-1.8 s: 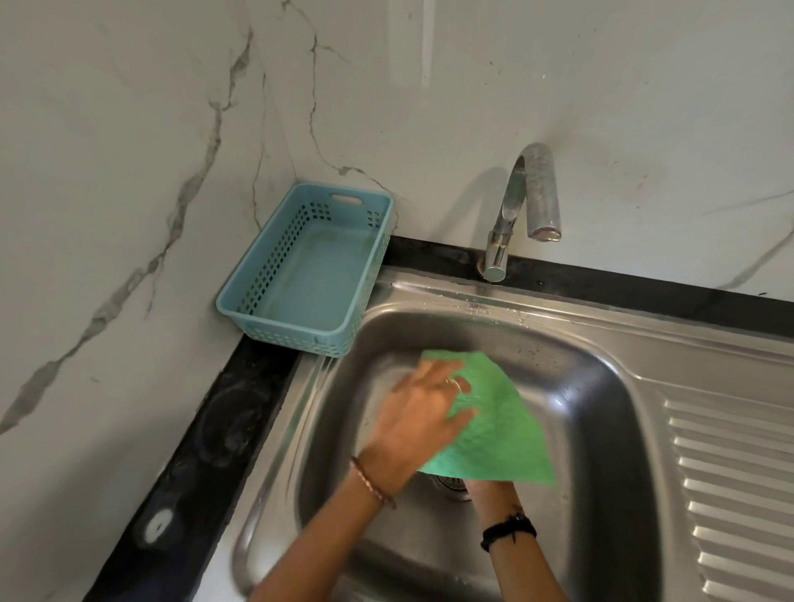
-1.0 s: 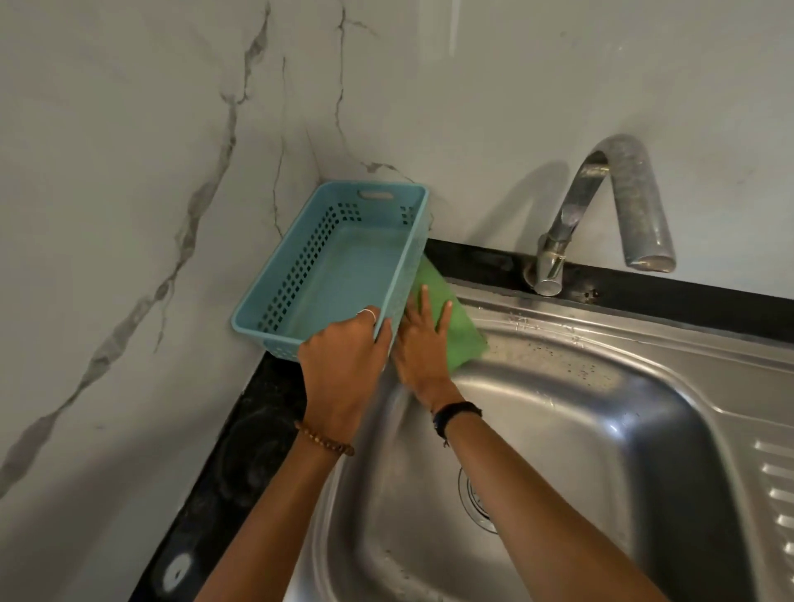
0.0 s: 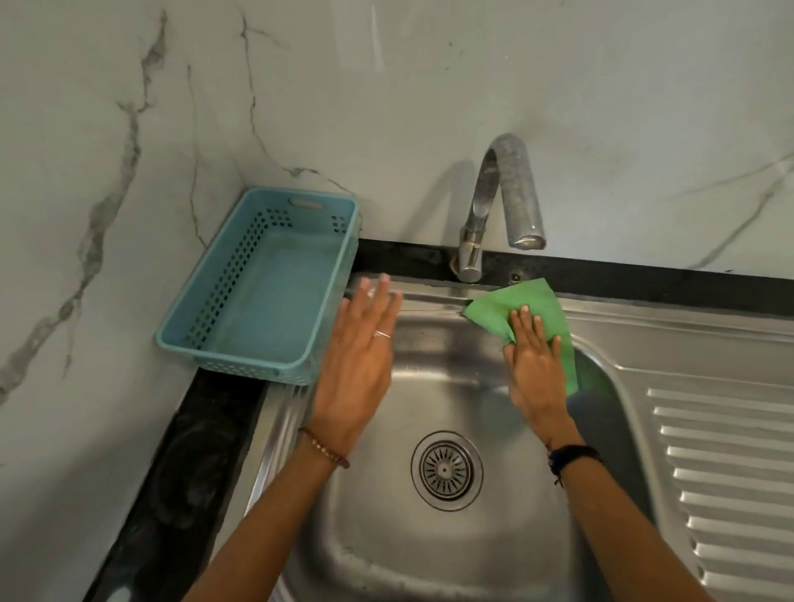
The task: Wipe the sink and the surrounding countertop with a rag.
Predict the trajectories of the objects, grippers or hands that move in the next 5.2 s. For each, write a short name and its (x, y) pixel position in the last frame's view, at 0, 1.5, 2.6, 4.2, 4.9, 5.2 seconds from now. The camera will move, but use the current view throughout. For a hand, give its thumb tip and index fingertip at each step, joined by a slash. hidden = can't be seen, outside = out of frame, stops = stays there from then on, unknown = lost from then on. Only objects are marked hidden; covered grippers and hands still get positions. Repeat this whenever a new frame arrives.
green rag: (526, 329) (479, 324) outside outside (666, 357) outside
left hand: (373, 344)/(389, 284) (420, 364)/(415, 297) outside/(754, 318) (635, 389)/(587, 313) (631, 383)/(590, 316) (750, 426)/(692, 343)
right hand: (511, 343)/(521, 309) (459, 339)/(473, 301) outside/(768, 326) (766, 352)/(787, 318) (613, 371)/(593, 335) (750, 371)/(742, 336)

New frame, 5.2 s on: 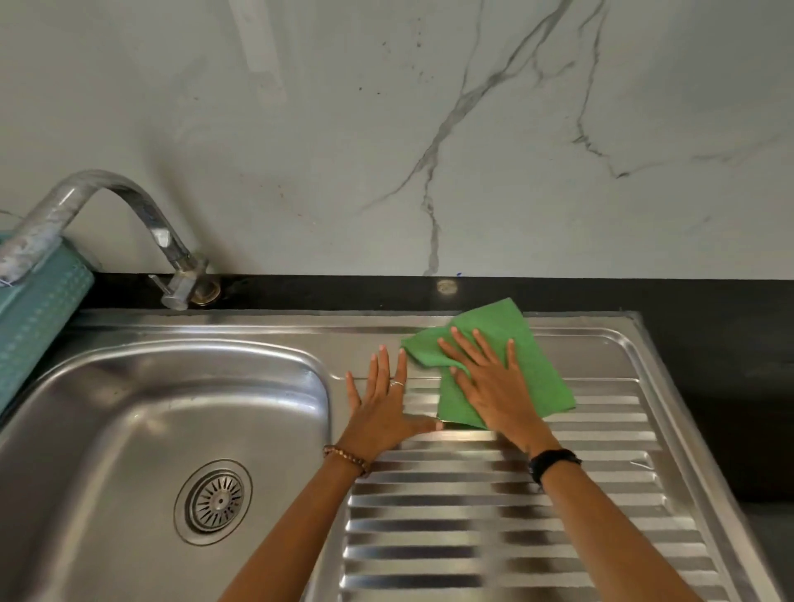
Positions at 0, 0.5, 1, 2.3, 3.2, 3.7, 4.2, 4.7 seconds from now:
green rag: (494, 366) (495, 385) (593, 378) (637, 440) (374, 412) (529, 445) (659, 497) (576, 467)
left hand: (440, 420)/(400, 347) (444, 423)/(405, 348) (543, 457)/(517, 369) (515, 464)/(478, 379) (396, 517)/(317, 443) (504, 562)/(461, 458) (535, 593)/(500, 474) (429, 571)/(359, 466)
right hand: (453, 367)/(444, 335) (446, 369)/(450, 333) (555, 360)/(561, 328) (593, 420)/(605, 384) (323, 430)/(323, 389) (490, 441)/(485, 401) (621, 477)/(637, 438) (534, 441)/(553, 404)

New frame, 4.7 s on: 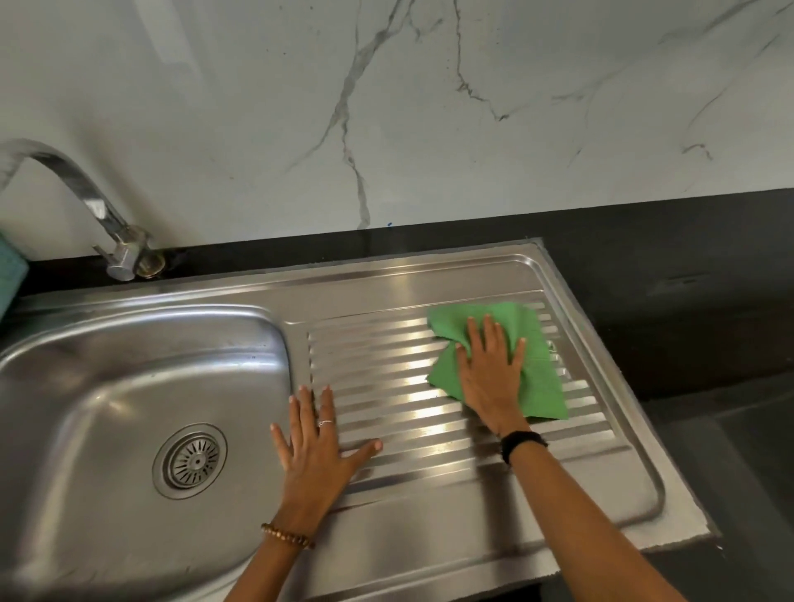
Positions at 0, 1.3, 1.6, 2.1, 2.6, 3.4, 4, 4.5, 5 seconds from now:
green rag: (496, 357) (545, 354) (560, 387) (402, 387) (370, 406) (562, 399) (398, 419) (369, 444) (559, 410)
left hand: (381, 440)/(317, 382) (440, 462)/(416, 396) (404, 466)/(362, 397) (380, 476)/(301, 409) (391, 492)/(311, 411) (464, 498)/(427, 410) (355, 509)/(283, 450) (365, 522)/(294, 458) (507, 504)/(468, 433)
right hand: (462, 343)/(475, 314) (523, 345)/(533, 316) (528, 372)/(546, 344) (361, 390)/(369, 352) (335, 422)/(325, 386) (534, 388)/(546, 353) (356, 422)/(361, 382) (332, 466)/(320, 423) (534, 410)/(520, 379)

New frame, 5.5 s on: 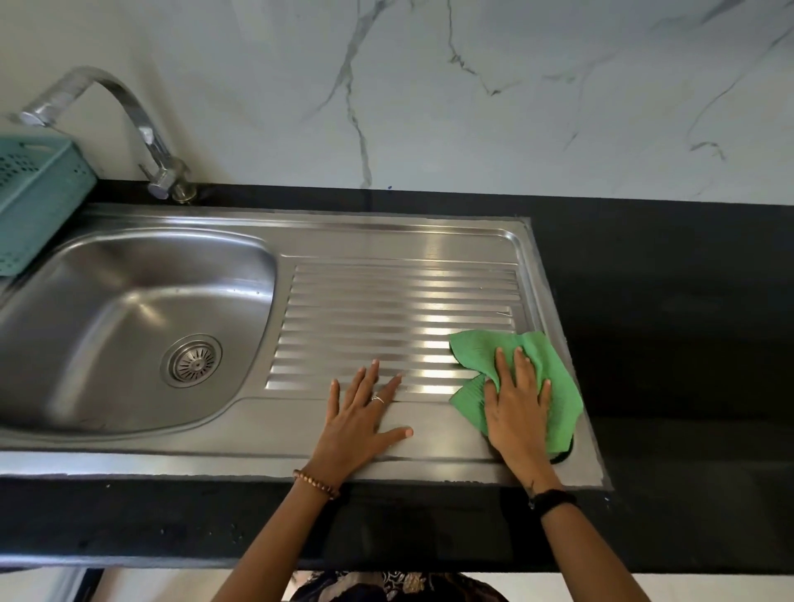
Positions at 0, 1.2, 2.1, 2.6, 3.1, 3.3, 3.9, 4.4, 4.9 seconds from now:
green rag: (519, 387) (404, 383) (428, 384) (332, 387) (511, 399) (473, 406) (389, 407) (500, 420) (269, 420)
left hand: (409, 424)/(391, 365) (380, 441)/(325, 364) (329, 431)/(263, 367) (323, 449)/(256, 374) (386, 456)/(388, 397) (341, 448)/(329, 388) (338, 452)/(309, 374) (345, 452)/(332, 384) (159, 471)/(147, 395)
right hand: (491, 379)/(504, 346) (375, 390)/(372, 351) (389, 383)/(389, 350) (300, 412)/(288, 375) (503, 405)/(507, 368) (441, 408)/(443, 371) (364, 435)/(354, 394) (483, 442)/(478, 400) (231, 466)/(220, 429)

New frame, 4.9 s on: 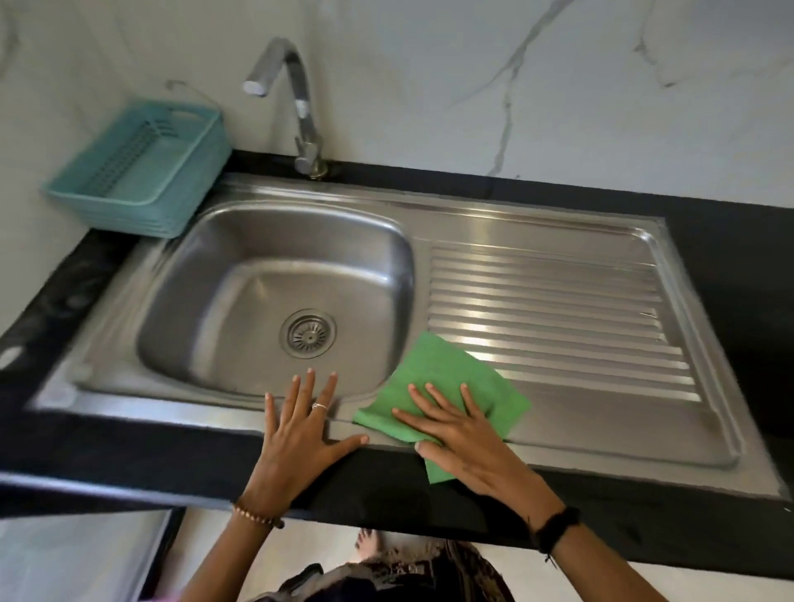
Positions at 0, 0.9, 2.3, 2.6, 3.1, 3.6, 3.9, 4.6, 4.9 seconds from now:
green rag: (444, 400) (383, 381) (128, 297) (126, 383) (172, 264) (184, 252) (245, 238) (197, 297) (174, 362)
left hand: (365, 439)/(326, 365) (277, 390)/(269, 363) (98, 328)/(96, 285) (108, 308)/(121, 273) (143, 265)/(145, 235) (155, 255)/(151, 229) (160, 258)/(160, 237) (153, 257)/(166, 232) (171, 294)/(168, 258)
right hand: (413, 440)/(393, 404) (357, 425)/(331, 404) (115, 308)/(133, 274) (116, 358)/(120, 325) (172, 250)/(187, 240) (182, 247)/(186, 240) (237, 230)/(264, 239) (188, 280)/(160, 282) (189, 368)/(175, 365)

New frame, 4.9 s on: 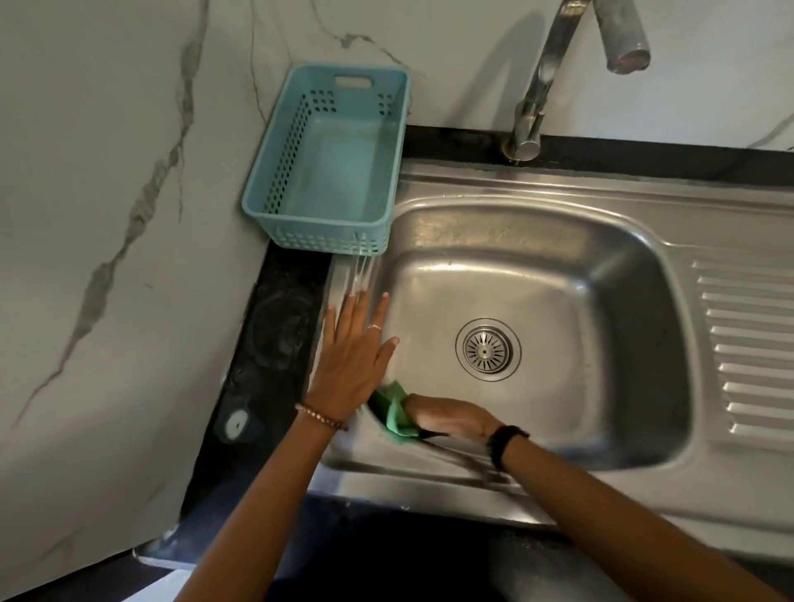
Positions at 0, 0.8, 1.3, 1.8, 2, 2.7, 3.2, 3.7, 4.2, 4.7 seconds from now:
green rag: (397, 412) (465, 460) (516, 472) (662, 466) (619, 471) (644, 399) (648, 304) (600, 274) (559, 250) (399, 259)
left hand: (392, 334)/(381, 288) (426, 450)/(400, 409) (501, 474)/(490, 416) (614, 469)/(591, 411) (595, 461)/(582, 404) (660, 451)/(624, 429) (705, 422)/(659, 398) (686, 396)/(645, 358) (495, 370)/(478, 336) (424, 364)/(403, 336)
right hand: (407, 415)/(408, 421) (436, 427)/(439, 440) (495, 445)/(481, 448) (636, 431)/(642, 444) (576, 446)/(567, 442) (615, 393)/(624, 398) (639, 337)/(645, 316) unknown

